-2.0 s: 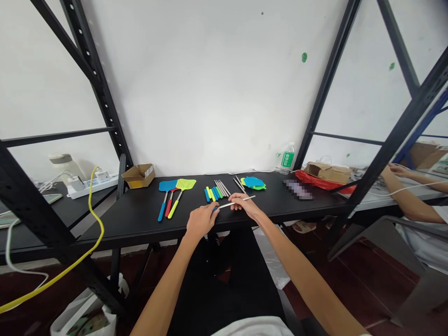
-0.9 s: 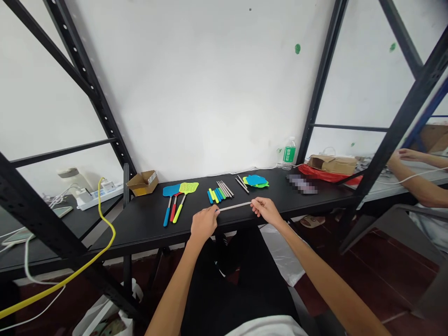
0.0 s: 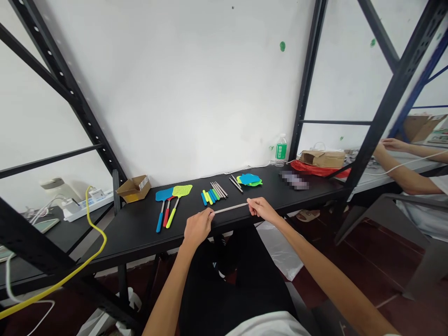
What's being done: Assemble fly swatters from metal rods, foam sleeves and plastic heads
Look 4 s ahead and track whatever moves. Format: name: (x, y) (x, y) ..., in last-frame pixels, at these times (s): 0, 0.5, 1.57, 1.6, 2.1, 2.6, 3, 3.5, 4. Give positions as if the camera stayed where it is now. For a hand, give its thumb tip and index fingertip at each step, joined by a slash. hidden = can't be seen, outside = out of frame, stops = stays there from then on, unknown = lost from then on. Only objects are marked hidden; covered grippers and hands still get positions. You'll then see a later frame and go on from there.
right hand: (247, 199)/(252, 213) (246, 201)/(247, 208) (246, 201)/(247, 209) (246, 201)/(247, 210) (245, 201)/(247, 212) (245, 204)/(244, 209) (244, 207)/(242, 207) (244, 203)/(246, 213) (243, 207)/(244, 210)

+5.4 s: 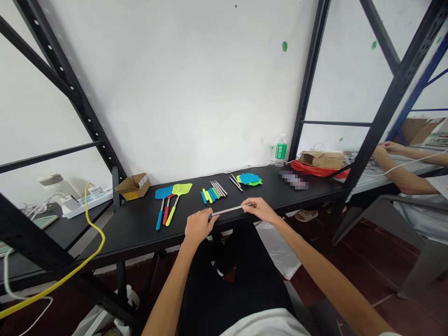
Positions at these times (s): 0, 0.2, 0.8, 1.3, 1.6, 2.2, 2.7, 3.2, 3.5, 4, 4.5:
right hand: (243, 207)/(242, 208) (244, 208)/(241, 207) (246, 207)/(241, 206) (246, 206)/(241, 204) (245, 206)/(242, 207) (245, 203)/(246, 213) stops

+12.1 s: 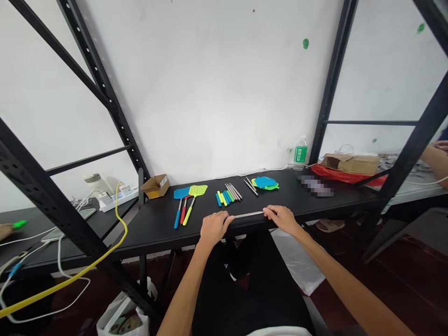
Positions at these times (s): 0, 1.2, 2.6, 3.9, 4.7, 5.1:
silver metal rod: (249, 215) (249, 214) (250, 213) (250, 214) (255, 222) (255, 199)
right hand: (265, 208)/(267, 218) (264, 208)/(266, 218) (266, 210)/(265, 214) (265, 208)/(267, 219) (267, 205)/(265, 211) (273, 198)/(270, 199)

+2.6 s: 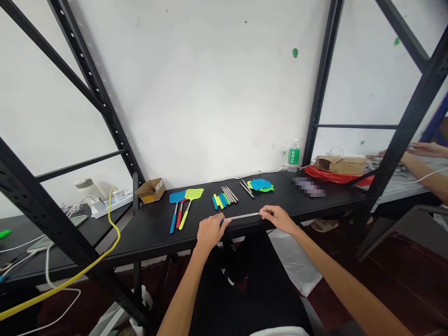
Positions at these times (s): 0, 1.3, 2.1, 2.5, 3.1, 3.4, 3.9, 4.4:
silver metal rod: (246, 216) (246, 217) (251, 224) (252, 202) (248, 212) (246, 214) stops
right hand: (262, 212)/(261, 217) (261, 210)/(264, 221) (263, 207)/(261, 213) (269, 200)/(265, 201) (264, 205)/(260, 207) (260, 210)/(258, 213) (261, 205)/(261, 216) (263, 204)/(262, 215)

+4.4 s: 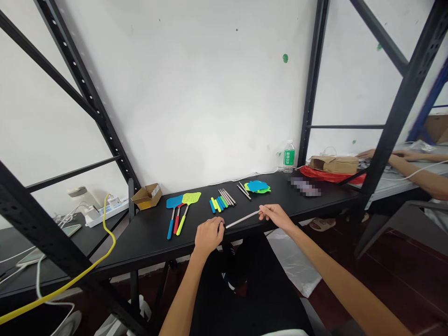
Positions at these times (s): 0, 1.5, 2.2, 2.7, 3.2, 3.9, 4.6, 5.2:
right hand: (260, 205)/(259, 216) (258, 207)/(254, 209) (257, 210)/(253, 211) (257, 210)/(253, 212) (257, 210)/(253, 212) (257, 210)/(253, 212) (256, 210)/(254, 216) (256, 208)/(257, 220)

